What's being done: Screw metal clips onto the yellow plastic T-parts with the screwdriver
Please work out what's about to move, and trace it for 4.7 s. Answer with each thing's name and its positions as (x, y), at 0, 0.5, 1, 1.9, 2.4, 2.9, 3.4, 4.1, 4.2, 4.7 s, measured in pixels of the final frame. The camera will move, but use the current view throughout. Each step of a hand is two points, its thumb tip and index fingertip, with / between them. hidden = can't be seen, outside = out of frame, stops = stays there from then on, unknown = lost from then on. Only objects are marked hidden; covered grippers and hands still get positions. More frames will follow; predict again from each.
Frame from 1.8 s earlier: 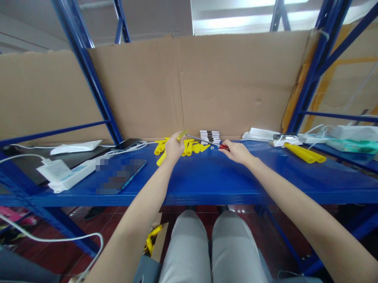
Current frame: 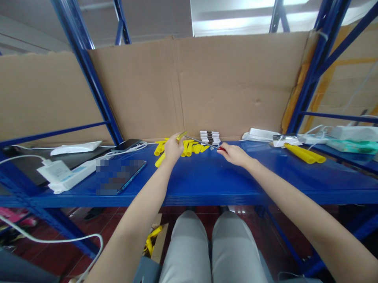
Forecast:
red-handled screwdriver: (214, 146) (214, 147) (215, 148) (214, 148) (215, 148) (215, 148) (216, 148) (215, 154) (215, 154) (213, 159)
yellow plastic T-part: (171, 148) (172, 149) (172, 149) (172, 149) (172, 150) (172, 149) (171, 150) (170, 153) (169, 154) (174, 157)
left hand: (182, 137)/(183, 134) (183, 137)/(184, 135) (183, 137)/(184, 135) (183, 138)/(185, 136) (183, 139)/(185, 135) (184, 138)/(185, 135) (184, 139)/(185, 136) (187, 139)/(184, 139) (185, 141)/(182, 141) (189, 147)/(186, 148)
right hand: (218, 151)/(219, 151) (218, 152)/(220, 151) (218, 152)/(221, 151) (217, 153)/(219, 150) (218, 153)/(220, 151) (218, 153)/(220, 150) (219, 153)/(220, 150) (215, 155)/(218, 159) (215, 156)/(218, 159) (215, 161)/(214, 158)

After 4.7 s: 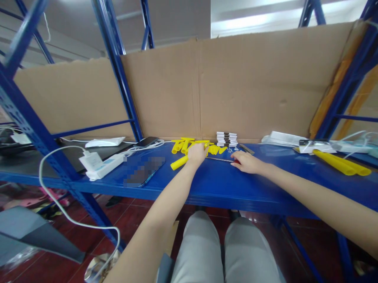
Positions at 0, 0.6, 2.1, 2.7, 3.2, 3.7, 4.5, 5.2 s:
red-handled screwdriver: (230, 161) (237, 162) (233, 161) (237, 161) (250, 149) (271, 133) (242, 151) (240, 153)
right hand: (232, 163)/(231, 160) (165, 159)/(152, 157) (236, 166)/(238, 165) (240, 163)/(240, 164) (252, 151)/(252, 151) (262, 139)/(266, 143) (248, 154)/(245, 152) (245, 157)/(242, 155)

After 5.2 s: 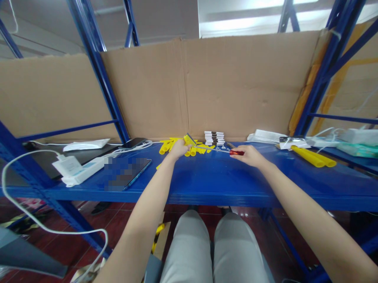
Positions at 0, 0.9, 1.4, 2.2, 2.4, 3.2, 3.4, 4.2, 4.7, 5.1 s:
yellow plastic T-part: (177, 150) (180, 147) (180, 148) (189, 144) (190, 143) (182, 148) stops
left hand: (189, 146)/(191, 148) (190, 147)/(190, 149) (191, 147)/(190, 149) (197, 135)/(198, 132) (197, 137)/(198, 133) (193, 139)/(195, 135) (193, 138)/(195, 134) (194, 139)/(195, 133) stops
right hand: (231, 154)/(228, 153) (231, 155)/(228, 154) (230, 156)/(228, 156) (228, 154)/(235, 151) (229, 153)/(237, 151) (231, 151)/(232, 150) (229, 151)/(231, 151) (230, 151)/(232, 148) (229, 151)/(231, 150) (231, 150)/(234, 151)

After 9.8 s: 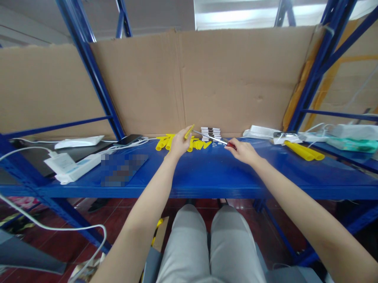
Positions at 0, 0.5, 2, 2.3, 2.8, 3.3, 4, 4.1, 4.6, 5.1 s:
red-handled screwdriver: (222, 141) (223, 142) (222, 142) (223, 142) (222, 142) (223, 142) (225, 146) (226, 146) (236, 150) (236, 153)
yellow plastic T-part: (180, 142) (180, 143) (179, 143) (179, 144) (179, 143) (179, 144) (179, 151) (180, 152) (188, 154) (189, 154)
left hand: (191, 133)/(193, 126) (192, 134)/(194, 127) (191, 133)/(193, 127) (192, 134)/(194, 128) (190, 133)/(192, 127) (191, 134)/(193, 127) (190, 145)/(195, 136) (193, 147)/(197, 138) (200, 152)/(203, 144) (201, 154)/(201, 145)
right hand: (225, 146)/(227, 144) (227, 146)/(229, 145) (225, 147)/(226, 145) (227, 146)/(230, 145) (225, 147)/(227, 145) (225, 147)/(228, 145) (227, 147)/(228, 147) (228, 148)/(229, 147) (237, 150)/(238, 150) (238, 152)/(237, 153)

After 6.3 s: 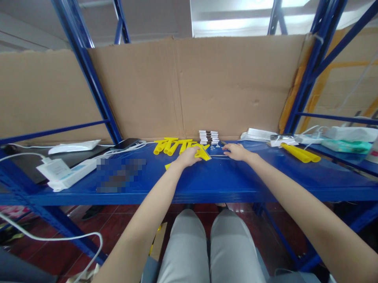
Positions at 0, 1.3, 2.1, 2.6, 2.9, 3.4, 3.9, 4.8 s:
right hand: (224, 152)/(220, 151) (208, 148)/(208, 149) (205, 154)/(206, 153) stops

